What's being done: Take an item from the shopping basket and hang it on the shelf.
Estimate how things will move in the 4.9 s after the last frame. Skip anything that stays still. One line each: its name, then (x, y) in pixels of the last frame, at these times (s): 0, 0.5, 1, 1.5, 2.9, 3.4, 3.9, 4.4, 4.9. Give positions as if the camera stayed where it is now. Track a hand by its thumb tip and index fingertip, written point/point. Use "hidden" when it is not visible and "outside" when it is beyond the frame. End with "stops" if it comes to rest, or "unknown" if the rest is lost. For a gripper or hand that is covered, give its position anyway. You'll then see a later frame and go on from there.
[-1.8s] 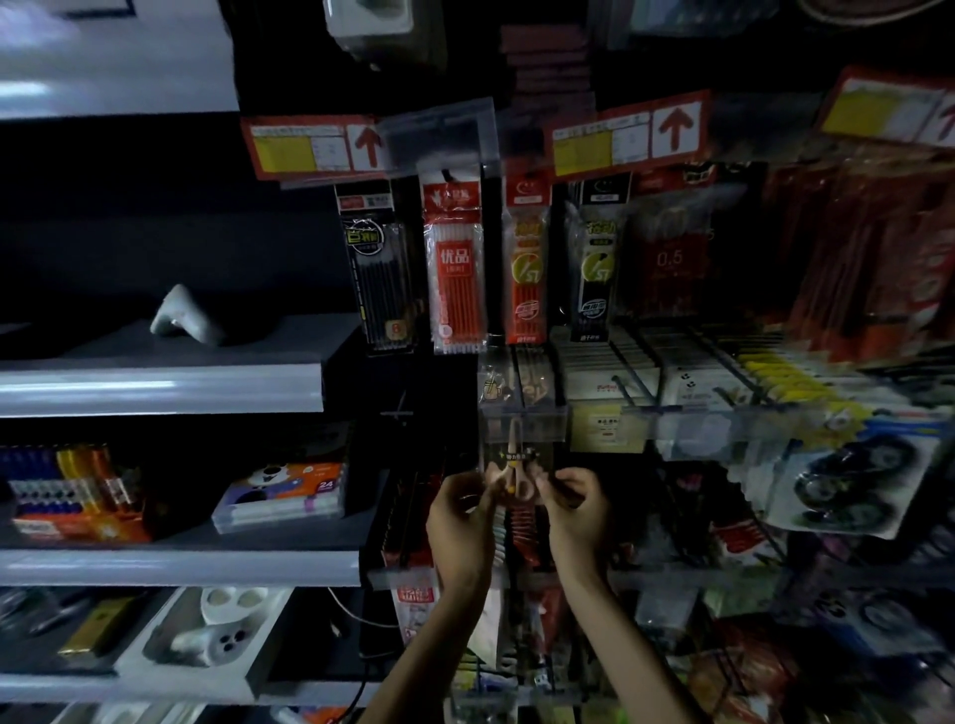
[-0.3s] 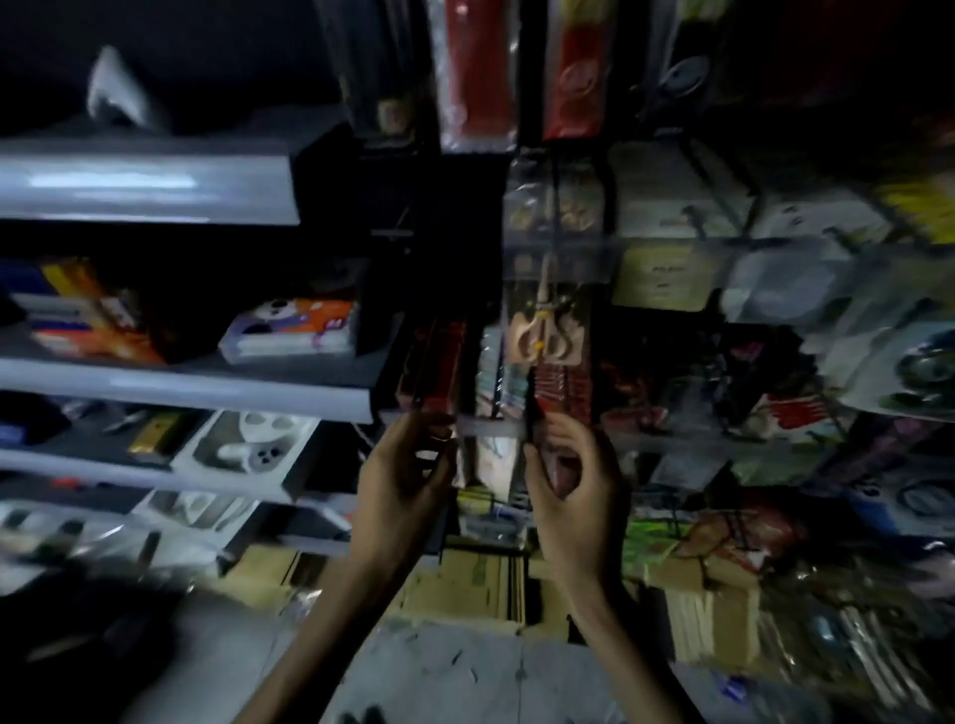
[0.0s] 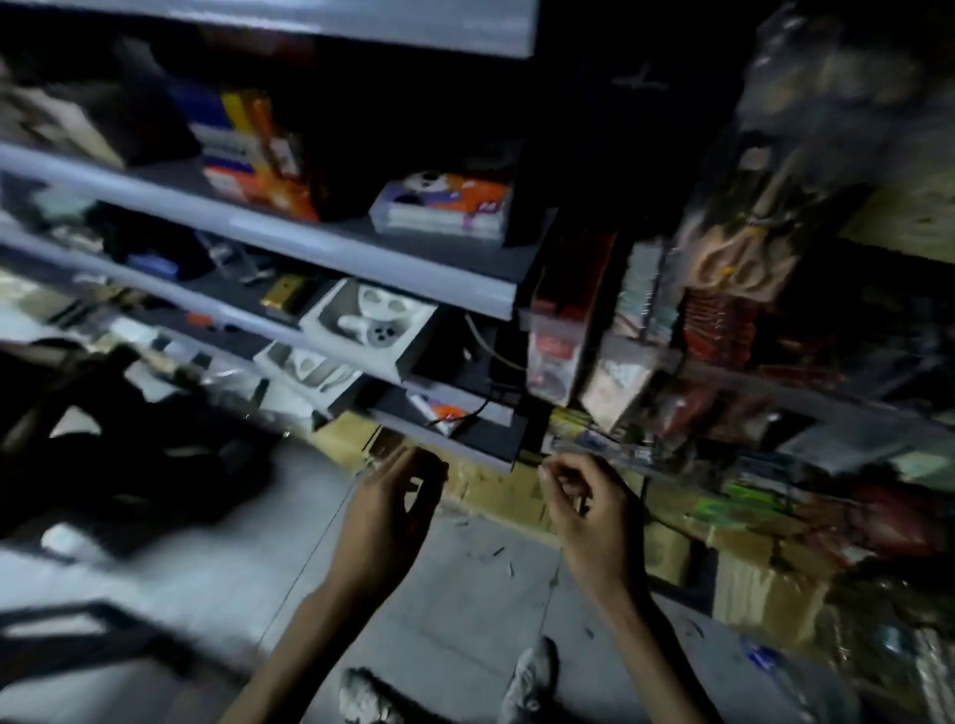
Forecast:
left hand: (437, 477)/(445, 480) (20, 715)/(59, 714) outside outside outside outside outside outside outside
right hand: (545, 470)/(545, 469) (182, 604)/(185, 628) outside outside outside outside outside outside outside

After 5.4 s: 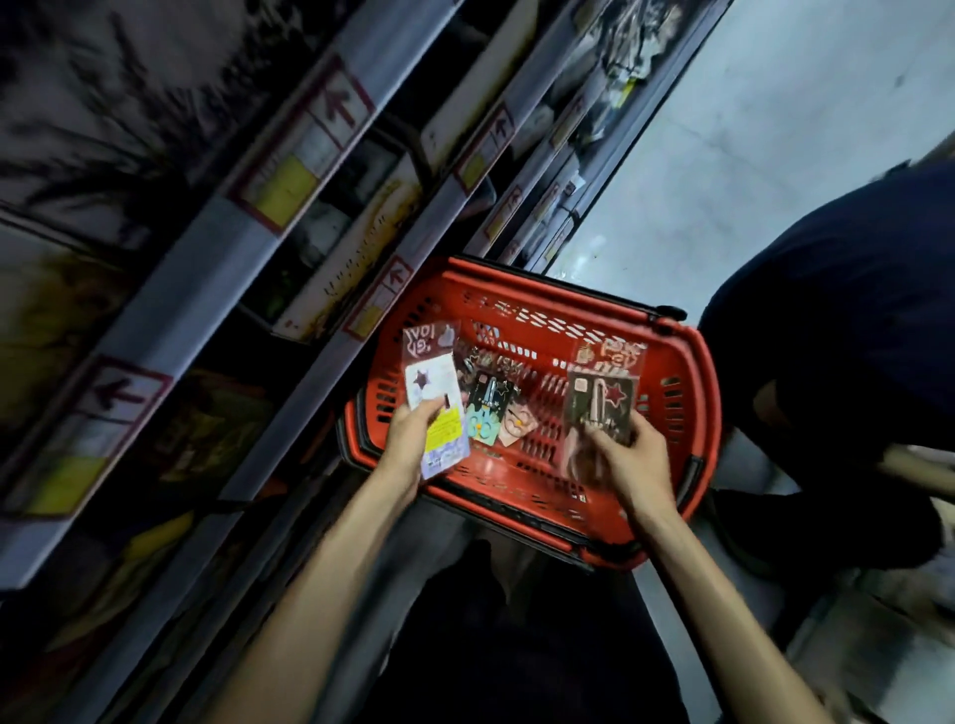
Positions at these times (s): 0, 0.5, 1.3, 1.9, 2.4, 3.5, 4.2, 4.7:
purple scissors pack: (436, 409) (447, 489) (641, 675) outside outside hidden hidden hidden
pink scissors pack: (597, 424) (631, 513) outside outside outside hidden hidden hidden
left hand: (441, 406)/(452, 404) (400, 438)/(472, 446) (666, 684)/(660, 613) outside outside unknown
right hand: (587, 428)/(594, 413) (648, 493)/(640, 491) outside outside outside unknown

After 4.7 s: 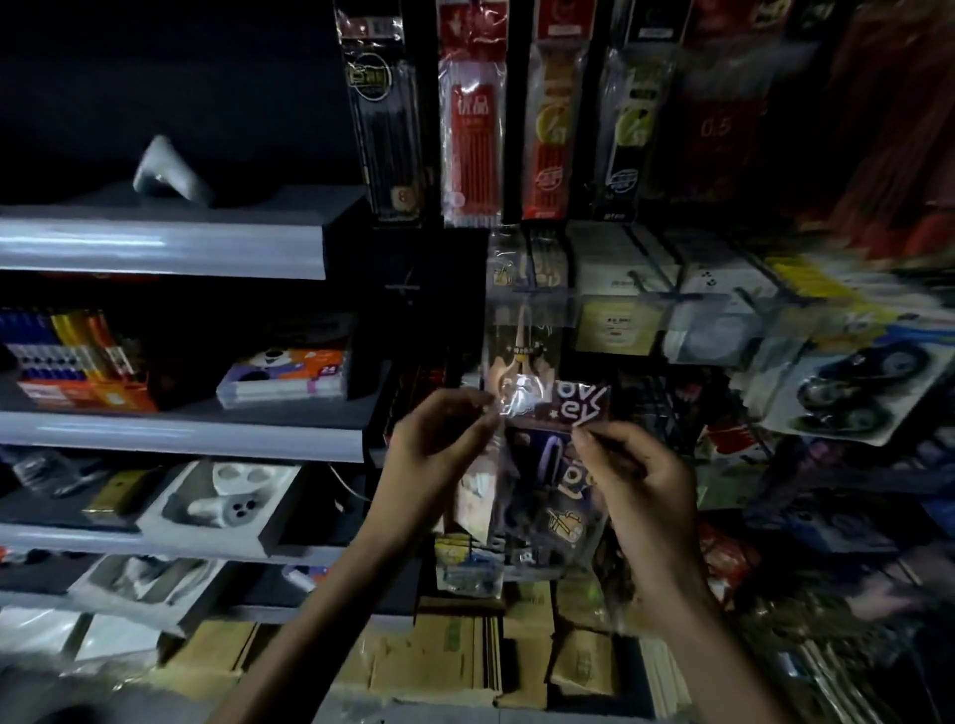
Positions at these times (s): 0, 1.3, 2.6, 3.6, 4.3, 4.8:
purple scissors pack: (540, 470) (523, 386) (522, 384) (521, 372) (516, 342) (517, 337)
pink scissors pack: (575, 515) (565, 451) (555, 429) (552, 489) (539, 441) (540, 437)
left hand: (492, 421)/(495, 406) (489, 309)/(510, 278) (493, 340)/(513, 310) (500, 414)/(489, 373) (492, 400)/(486, 344) (492, 363)/(486, 372)
right hand: (582, 437)/(580, 433) (562, 326)/(561, 329) (555, 323)/(555, 334) (546, 394)/(578, 374) (534, 362)/(553, 364) (527, 362)/(556, 374)

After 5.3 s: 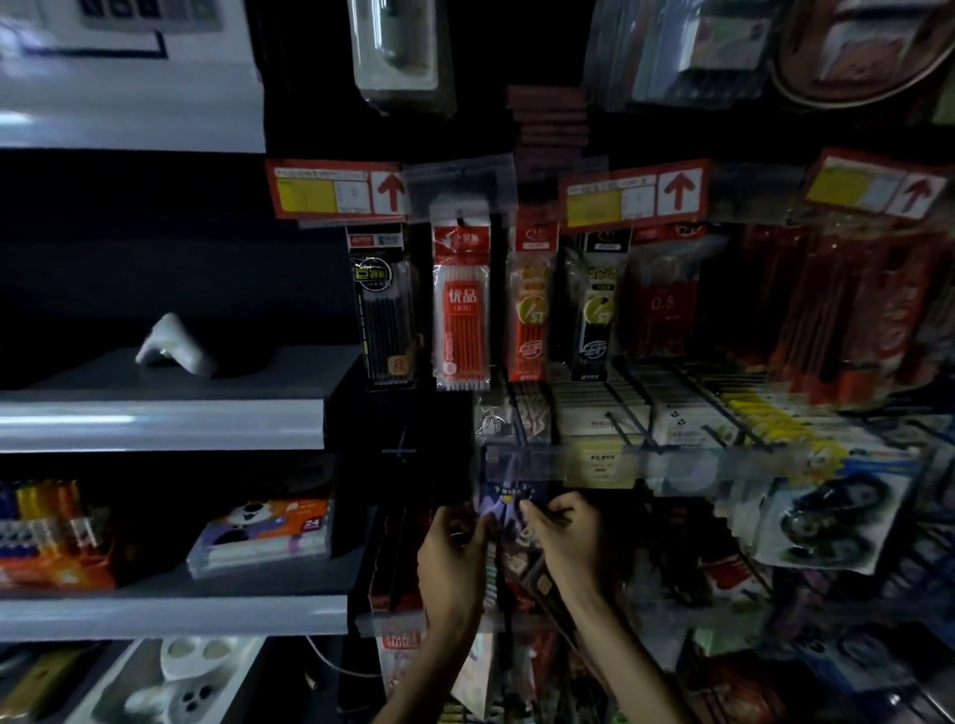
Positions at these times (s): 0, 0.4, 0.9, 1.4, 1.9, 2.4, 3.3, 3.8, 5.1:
pink scissors pack: (540, 585) (544, 596) (541, 634) (532, 629) (560, 605) (551, 580) (528, 544) (529, 536) (520, 517)
left hand: (491, 514)/(481, 526) (488, 520)/(475, 534) (524, 602)/(509, 587) (491, 558)/(497, 567) (490, 485)/(500, 482) (472, 466)/(493, 442) (479, 477)/(489, 439) (473, 496)/(484, 468) (491, 552)/(480, 517)
right hand: (522, 503)/(544, 521) (536, 509)/(550, 535) (566, 513)/(559, 540) (545, 562)/(540, 563) (569, 542)/(568, 539) (562, 509)/(562, 508) (544, 466)/(542, 472) (546, 462)/(545, 472) (521, 560)/(551, 512)

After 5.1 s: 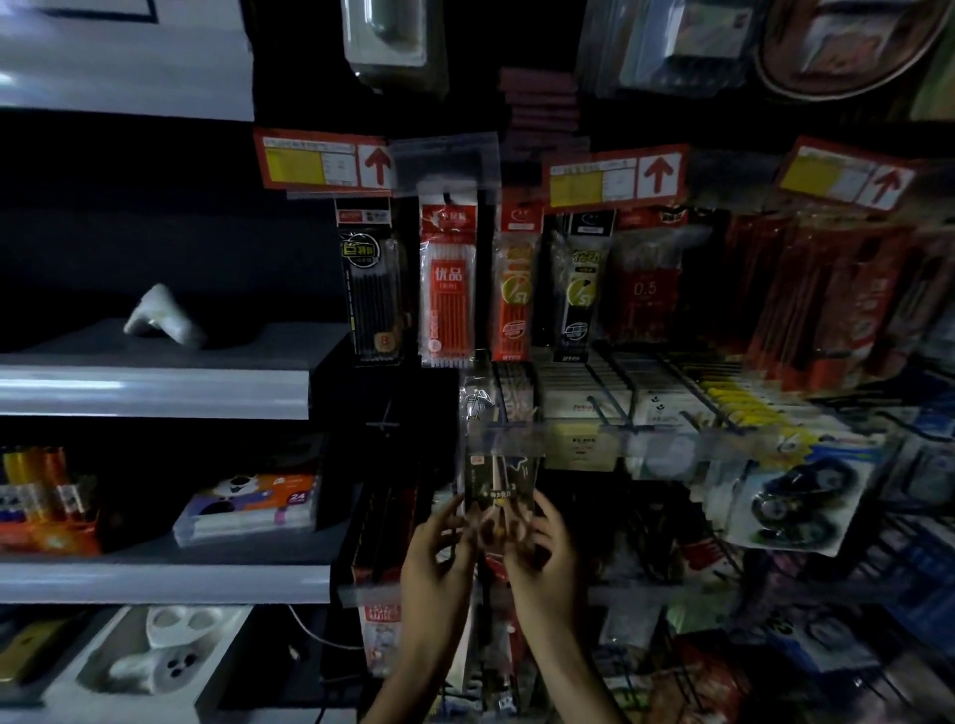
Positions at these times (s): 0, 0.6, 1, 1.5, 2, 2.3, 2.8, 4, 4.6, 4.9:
pink scissors pack: (500, 493) (494, 475) (492, 475) (493, 471) (497, 462) (497, 461) (499, 463) (492, 472) (492, 472) hidden
left hand: (470, 525)/(461, 491) (470, 507)/(458, 466) (468, 493)/(461, 499) (473, 480)/(463, 485) (466, 439)/(464, 436) (465, 430)/(465, 422) (465, 435)/(462, 417) (435, 567)/(435, 556) outside unknown
right hand: (500, 534)/(530, 489) (498, 511)/(524, 464) (509, 494)/(519, 489) (514, 483)/(525, 482) (517, 446)/(524, 452) (514, 438)/(530, 438) (514, 440)/(530, 435) (515, 554)/(522, 544) outside outside

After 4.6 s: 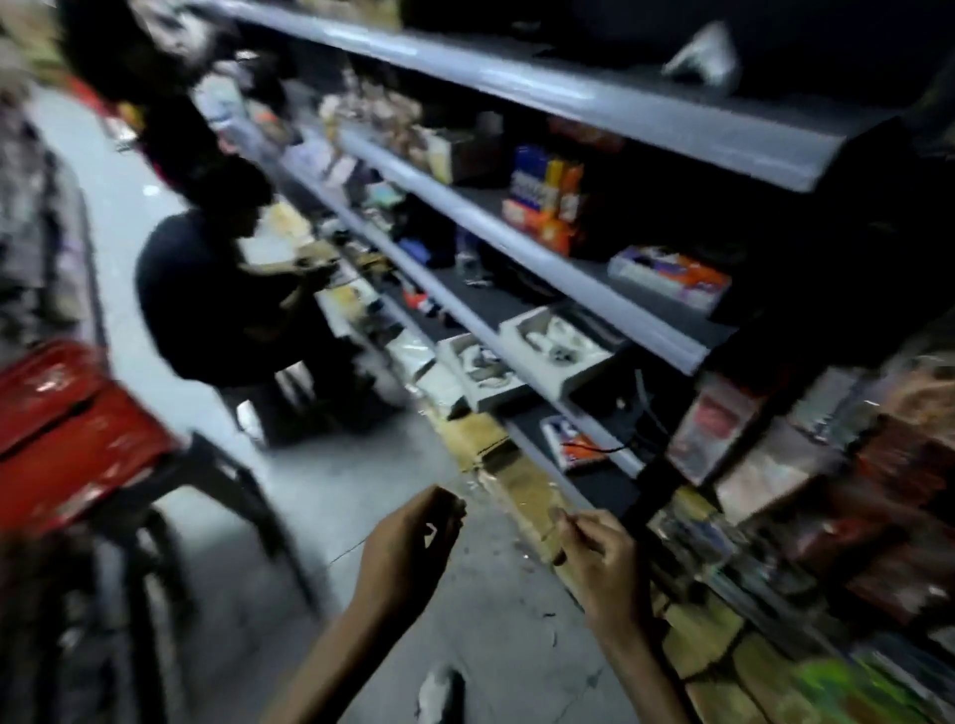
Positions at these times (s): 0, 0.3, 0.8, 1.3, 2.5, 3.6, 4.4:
bunch of green and pink scissors packs: hidden hidden hidden hidden outside (51, 473) (15, 450)
left hand: (459, 513)/(454, 519) (253, 548)/(267, 583) outside/(9, 562) outside (33, 433)/(31, 445) (86, 462)/(25, 503) (34, 457)/(34, 463)
right hand: (558, 514)/(556, 549) (400, 512)/(377, 523) (112, 502)/(102, 494) (72, 456)/(70, 464) (19, 392)/(33, 393) (56, 421)/(70, 423) (49, 417)/(63, 418)

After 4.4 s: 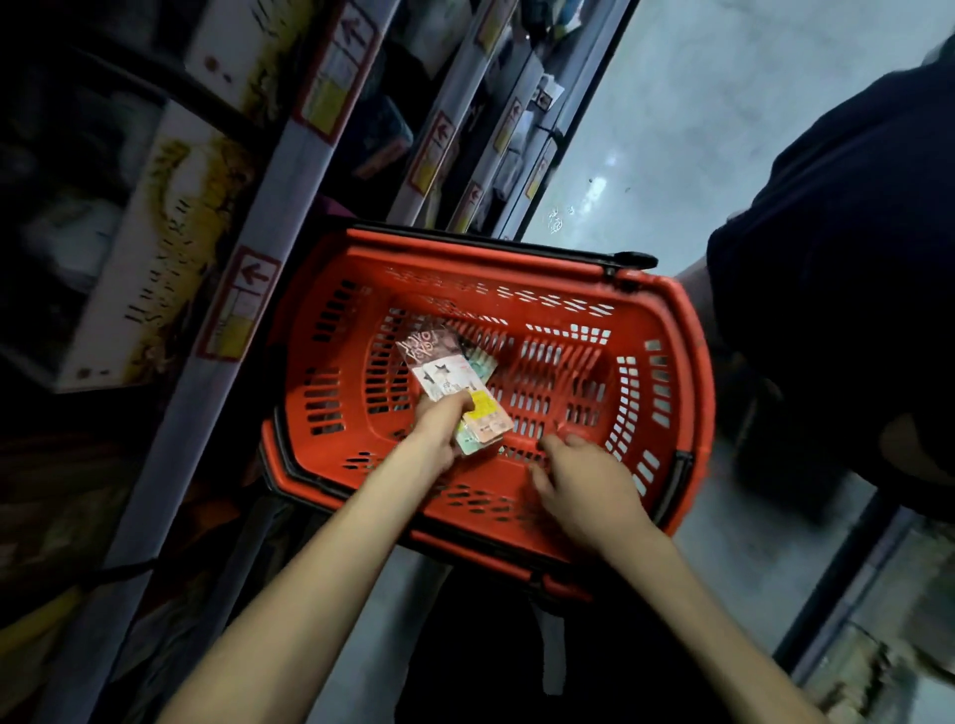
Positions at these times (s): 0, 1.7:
bunch of green and pink scissors packs: (463, 397) outside
left hand: (472, 415)/(469, 397) (793, 601)/(788, 562)
right hand: (531, 462)/(544, 448) (821, 565)/(801, 566)

